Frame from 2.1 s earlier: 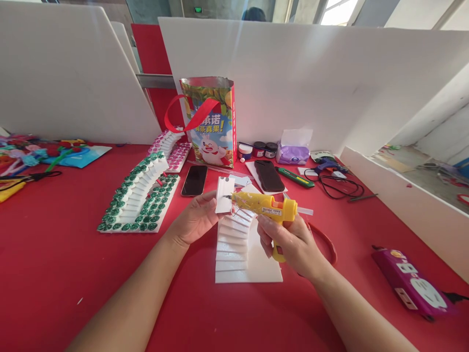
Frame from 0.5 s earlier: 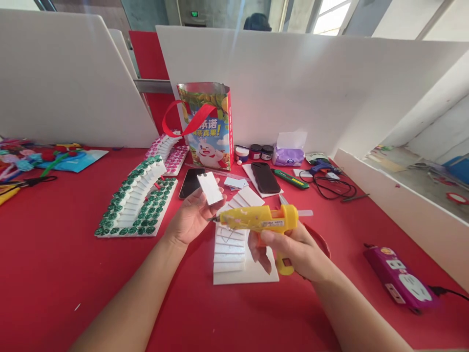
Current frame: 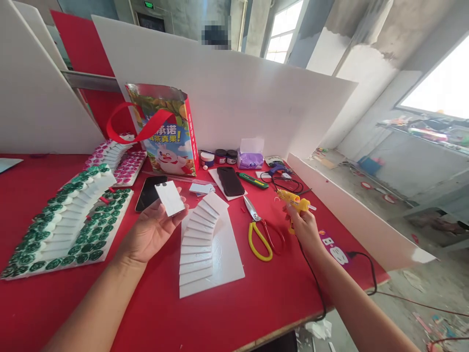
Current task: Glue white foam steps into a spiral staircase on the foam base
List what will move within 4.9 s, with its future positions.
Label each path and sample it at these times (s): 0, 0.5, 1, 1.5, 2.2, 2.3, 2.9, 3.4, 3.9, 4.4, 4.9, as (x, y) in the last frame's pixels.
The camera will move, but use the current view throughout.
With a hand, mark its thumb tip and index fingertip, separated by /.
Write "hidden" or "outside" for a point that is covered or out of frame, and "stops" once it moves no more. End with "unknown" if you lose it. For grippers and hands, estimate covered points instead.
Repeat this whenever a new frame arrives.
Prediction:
small white foam step: (171, 198) (174, 199) (189, 207) (229, 237) (225, 190) (226, 191) (221, 196) stops
left hand: (166, 200)/(169, 186) (169, 203)/(175, 189) (184, 213)/(195, 202) (209, 238)/(234, 230) (211, 178)/(213, 191) (212, 178)/(214, 192) (214, 179)/(213, 195) (214, 180)/(215, 195) (214, 181)/(215, 194) (216, 181)/(215, 196) (218, 182)/(217, 194)
right hand: (285, 200)/(285, 213) (278, 208)/(291, 218) (294, 234)/(292, 225) (240, 251)/(236, 234) (233, 203)/(238, 196) (232, 203)/(237, 197) (228, 207)/(233, 202) stops

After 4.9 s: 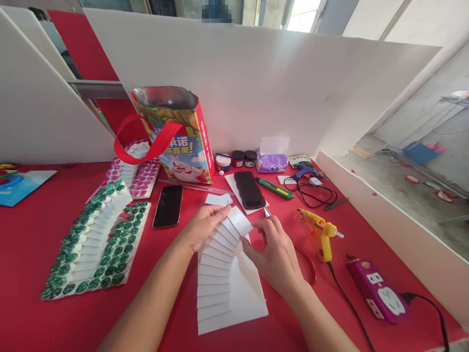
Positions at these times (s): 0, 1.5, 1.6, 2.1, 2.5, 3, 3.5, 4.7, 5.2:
left hand: (236, 207)/(235, 216) (231, 201)/(230, 214) (229, 199)/(229, 214) (237, 208)/(234, 217) (237, 209)/(231, 220) (241, 223)/(238, 216) (242, 221)/(238, 218) (233, 228)/(213, 202) (228, 261)/(207, 226)
right hand: (247, 235)/(252, 229) (242, 229)/(251, 241) (241, 230)/(251, 241) (241, 229)/(251, 241) (242, 227)/(251, 242) (240, 229)/(249, 242) (239, 229)/(248, 243) (281, 211)/(269, 217) (284, 213)/(270, 217)

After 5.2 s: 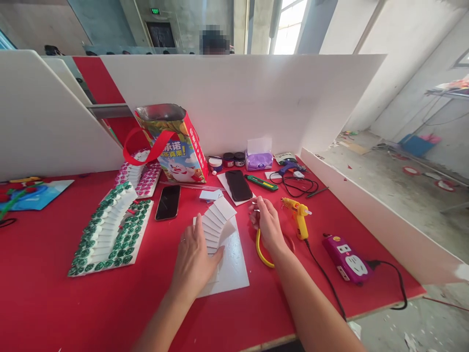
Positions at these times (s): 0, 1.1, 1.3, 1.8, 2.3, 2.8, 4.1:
small white foam step: (225, 208) (196, 228) (191, 225) (193, 240) (203, 253) stops
white foam staircase on plain base: (220, 250) (211, 238) (209, 233) (209, 236) (207, 237) (205, 232) (205, 232)
left hand: (218, 241)/(199, 212) (201, 231)/(201, 191) (174, 239)/(181, 229) (219, 272)/(222, 239) (223, 279)/(222, 261) (206, 246)/(215, 252) (215, 277)/(220, 276)
right hand: (259, 195)/(252, 202) (238, 216)/(235, 218) (238, 216)/(236, 216) (232, 222)/(232, 221) (237, 227)/(234, 231) (234, 231)/(234, 231) (235, 231)/(235, 231)

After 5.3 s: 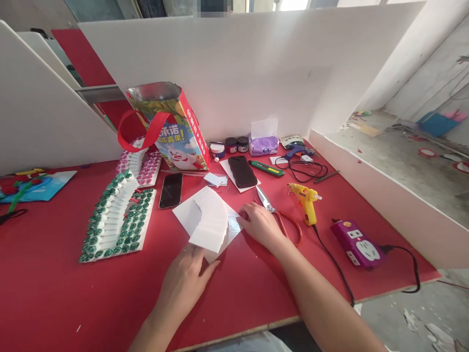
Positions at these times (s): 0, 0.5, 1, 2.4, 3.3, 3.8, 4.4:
small white foam step: (206, 242) (209, 236) (227, 220) (254, 210) (232, 191) stops
white foam staircase on plain base: (209, 221) (208, 220) (203, 224) (207, 246) (200, 218) (187, 203) (187, 203)
left hand: (213, 256)/(211, 243) (201, 247)/(193, 241) (204, 233)/(203, 235) (200, 196)/(205, 203) (198, 199)/(200, 202) (198, 203)/(196, 201) (196, 203)/(194, 199)
right hand: (241, 217)/(240, 218) (240, 214)/(242, 216) (242, 208)/(241, 210) (240, 210)/(244, 213) (238, 205)/(239, 209) (241, 209)/(237, 203) (238, 175)/(240, 171)

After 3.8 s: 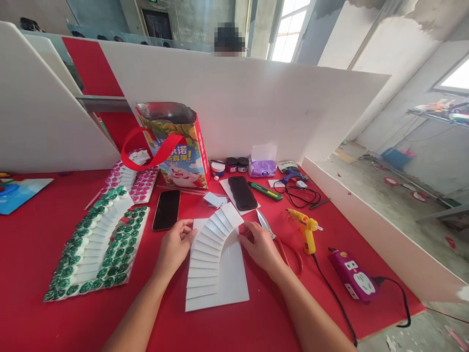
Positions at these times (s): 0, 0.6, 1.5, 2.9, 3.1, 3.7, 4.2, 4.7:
black smartphone: (243, 193) (241, 190) (241, 191) (222, 242) (226, 246) (235, 243) stops
left hand: (197, 227)/(194, 224) (195, 227)/(192, 221) (195, 225)/(191, 220) (206, 248)/(225, 234) (207, 248)/(227, 237) (215, 242)/(232, 233) (213, 241)/(228, 229) (211, 240)/(225, 227)
right hand: (242, 236)/(238, 229) (239, 198)/(240, 193) (229, 199)/(248, 190) (217, 259)/(233, 225) (231, 286)/(233, 232) (230, 293)/(238, 227) (230, 292)/(237, 229) (235, 289)/(234, 229)

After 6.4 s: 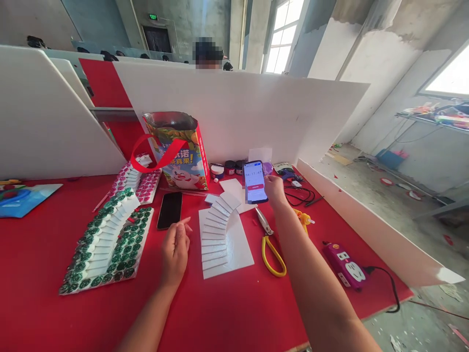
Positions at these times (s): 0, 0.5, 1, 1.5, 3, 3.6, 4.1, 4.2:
black smartphone: (255, 182) (248, 186) (241, 190) stops
left hand: (183, 222)/(192, 220) (189, 218)/(197, 220) (190, 219)/(196, 220) (194, 222)/(195, 218) (196, 230)/(196, 232) (195, 235)/(194, 234) stops

